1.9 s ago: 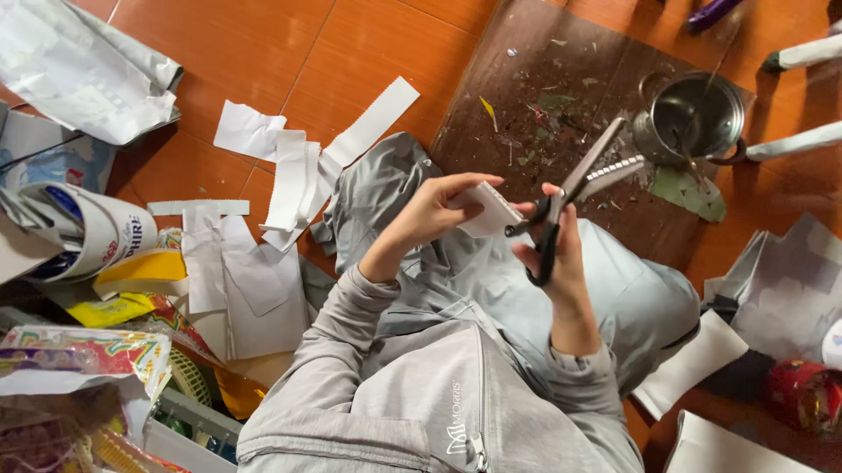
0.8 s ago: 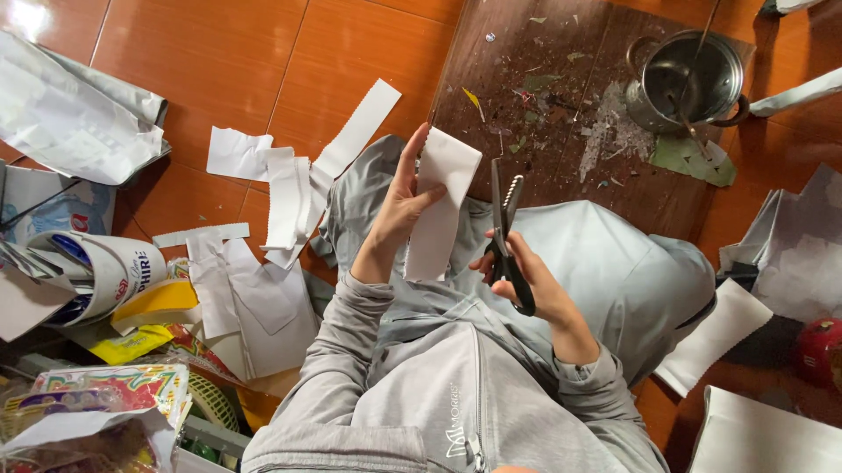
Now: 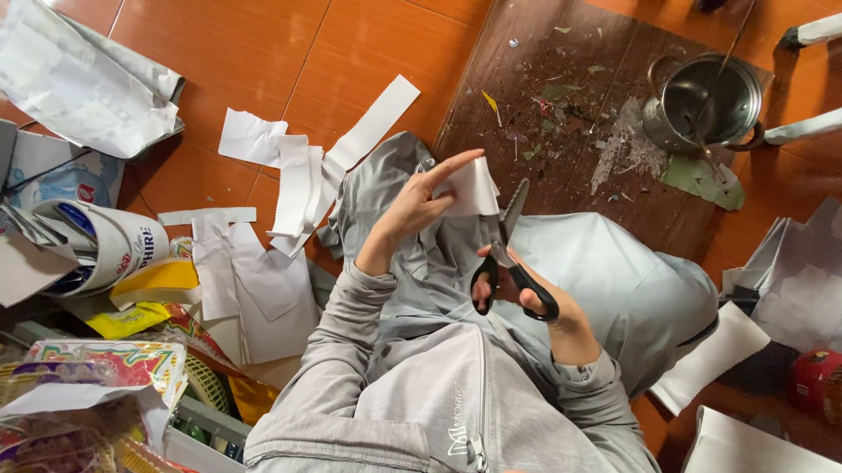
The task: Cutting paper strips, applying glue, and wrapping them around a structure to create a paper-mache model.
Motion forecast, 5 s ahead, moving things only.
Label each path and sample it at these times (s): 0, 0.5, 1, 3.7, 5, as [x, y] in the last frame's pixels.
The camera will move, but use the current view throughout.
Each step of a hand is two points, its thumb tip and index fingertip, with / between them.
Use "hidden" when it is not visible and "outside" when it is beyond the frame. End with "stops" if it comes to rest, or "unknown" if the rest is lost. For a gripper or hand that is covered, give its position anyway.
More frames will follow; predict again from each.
black-handled pinking shears: [501, 256] [508, 238] [662, 207] hidden hidden
stack of white paper strips: [471, 191] [478, 199] [428, 227] [494, 146] [494, 146]
white paper-mache animal model: [805, 81] [805, 81] [805, 81] outside [515, 39]
left hand: [448, 202]/[478, 150] [457, 207]/[488, 168] [432, 195]/[440, 178] [449, 152]/[434, 131] [481, 171]/[457, 141]
right hand: [528, 298]/[479, 251] [513, 267]/[490, 240] [642, 195]/[659, 173] outside [771, 3]/[759, 33]

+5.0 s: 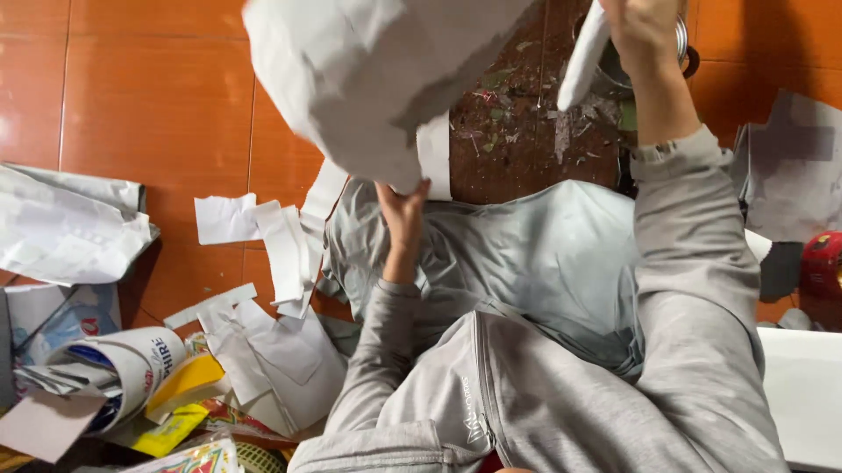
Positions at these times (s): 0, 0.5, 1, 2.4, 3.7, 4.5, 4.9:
stack of white paper strips: [434, 158] hidden hidden [426, 196] [489, 246] [509, 135] [509, 135]
white paper-mache animal model: [401, 66] [441, 111] [459, 135] [375, 72] stops
left hand: [424, 183]/[398, 164] [467, 190]/[455, 169] [466, 217]/[467, 202] [396, 186]/[409, 187] [472, 279]/[479, 276] [480, 215]/[477, 212] [443, 219]/[435, 214]

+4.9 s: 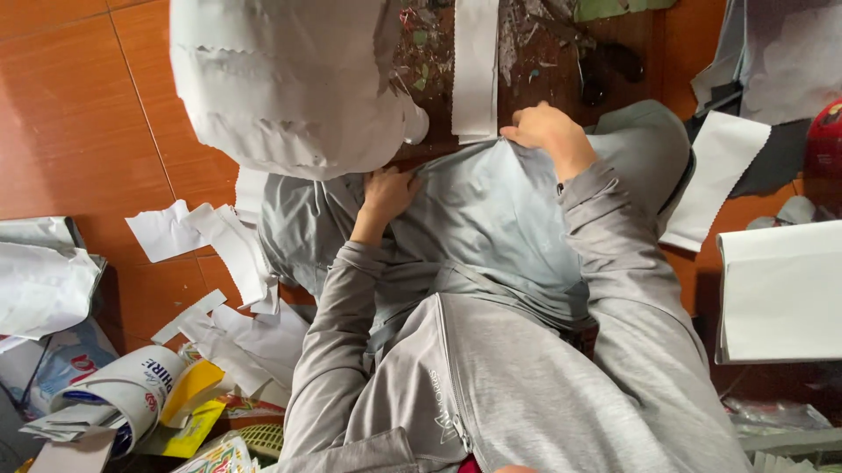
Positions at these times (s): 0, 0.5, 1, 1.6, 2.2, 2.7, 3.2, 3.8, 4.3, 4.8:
stack of white paper strips: [476, 66] [476, 66] [466, 107] [442, 80] stops
white zigzag-edged paper strip: hidden hidden hidden [467, 114] [481, 139] [478, 141] [473, 152] [475, 110] [457, 115] [454, 115]
thin glue applicator stick: hidden hidden hidden [532, 20] [518, 116] [505, 117] [506, 127] [493, 185] [527, 163] [479, 171]
left hand: [420, 179]/[411, 175] [464, 173]/[454, 177] [466, 158]/[442, 149] [455, 163]/[452, 150] [454, 176]/[462, 167] [452, 178]/[462, 174] [458, 179]/[461, 178] [460, 107]/[463, 110] [430, 107]/[435, 109] [434, 120]/[437, 122]
right hand: [504, 127]/[517, 123] [495, 143]/[514, 129] [569, 39]/[568, 28] [547, 67]/[538, 55] [541, 164]/[536, 139] [524, 157]/[517, 143] [526, 161]/[521, 149] [521, 233]/[520, 212] [541, 217]/[542, 193] [514, 221]/[511, 200]

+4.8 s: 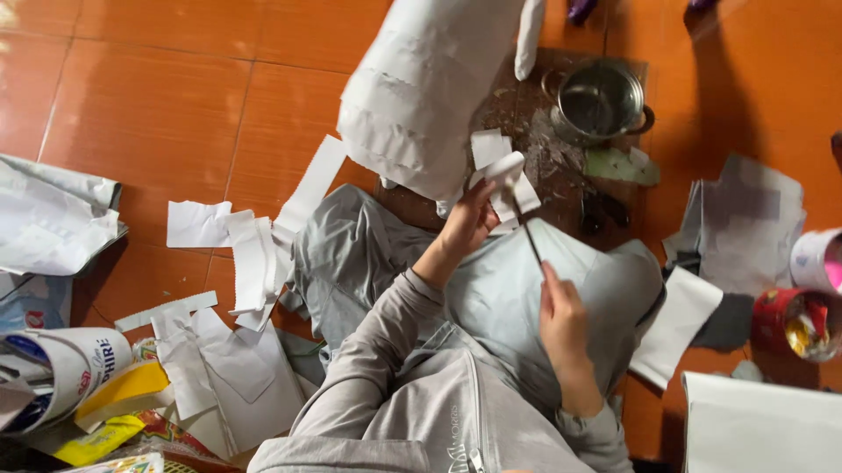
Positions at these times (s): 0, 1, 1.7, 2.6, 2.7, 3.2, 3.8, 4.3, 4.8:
white zigzag-edged paper strip: [508, 187] [517, 196] [531, 201] [526, 188] [524, 196] [521, 205] [513, 225] [525, 230] [521, 238]
thin glue applicator stick: [526, 233] [544, 268] [539, 249] [537, 258] [534, 260] [630, 148] [592, 156] stops
left hand: [490, 187]/[492, 189] [497, 185]/[515, 173] [524, 228]/[529, 206] [517, 194]/[526, 190] [518, 205]/[523, 195] [510, 213]/[516, 193] [507, 222]/[515, 203] [501, 237]/[503, 195] [506, 253]/[516, 225]
right hand: [547, 285]/[549, 265] [565, 305]/[566, 286] [568, 289]/[567, 268] [562, 290]/[567, 277] [559, 291]/[564, 277] [633, 189]/[636, 174] [536, 259]/[524, 244] [554, 231]/[556, 227] [546, 229]/[536, 230]

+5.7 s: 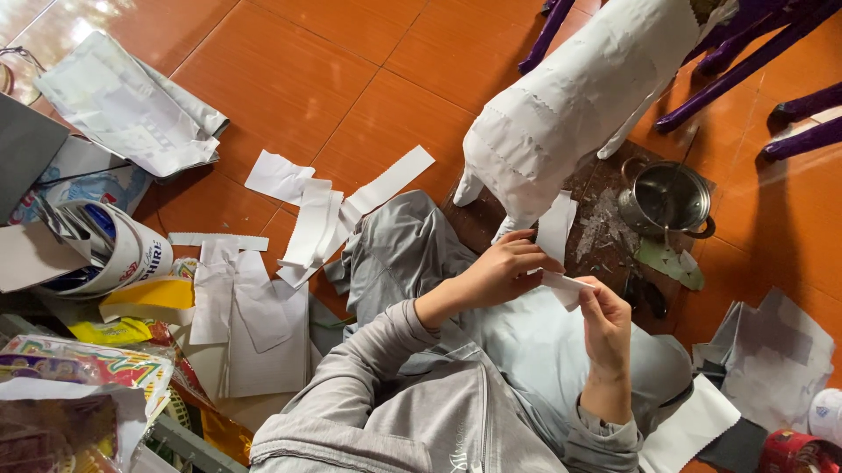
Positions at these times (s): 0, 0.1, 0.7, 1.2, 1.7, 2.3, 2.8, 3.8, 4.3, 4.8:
white zigzag-edged paper strip: [566, 288] [566, 290] [544, 265] [564, 237] [615, 141] outside outside hidden hidden hidden
white paper-mache animal model: [581, 102] [581, 102] [581, 102] [581, 102] [581, 102] [581, 102] [581, 102] [647, 130] [594, 105] [443, 118]
left hand: [542, 277]/[558, 270] [541, 281]/[559, 272] [512, 243]/[519, 242] [473, 201]/[479, 196] [533, 71]/[546, 68] outside outside [460, 139]/[478, 114] [461, 176]/[452, 152] [375, 174]/[368, 155]
right hand: [585, 290]/[569, 286] [584, 291]/[567, 287] [565, 288]/[567, 282] [642, 264]/[644, 251] [721, 136]/[713, 127] [758, 15]/[725, 57] [714, 5]/[700, 23] [586, 208]/[608, 188] [495, 222]/[503, 202] [434, 222]/[433, 211]

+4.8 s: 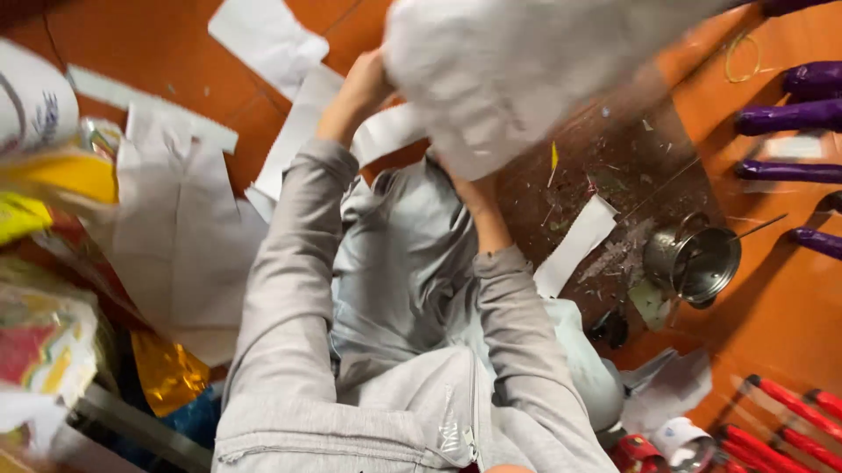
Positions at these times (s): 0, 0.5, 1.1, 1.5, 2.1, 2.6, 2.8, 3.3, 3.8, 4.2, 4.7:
white paper-mache animal model: [526, 59] [421, 12] [417, 26] stops
white zigzag-edged paper strip: [296, 135] [296, 135] [296, 135] [296, 135] [296, 135] [250, 78] [231, 72] [564, 240] [646, 277] [632, 307] [607, 339]
left hand: [406, 80]/[408, 50] [390, 66]/[388, 36] [414, 142]/[410, 119] [327, 107]/[323, 89] [383, 114]/[369, 123] [223, 113]/[180, 108] [188, 90]/[181, 73] [452, 279]/[468, 267] [506, 202]/[517, 208] [486, 189]/[491, 195] [481, 150]/[491, 163]
right hand: [450, 172]/[453, 156] [446, 178]/[448, 168] [488, 163]/[488, 153] [463, 176]/[464, 160] [459, 162]/[448, 146] [484, 193]/[476, 187] [483, 199]/[476, 191] [497, 231]/[501, 208] [482, 247]/[478, 233] [528, 237]/[531, 233] [526, 283]/[582, 249]

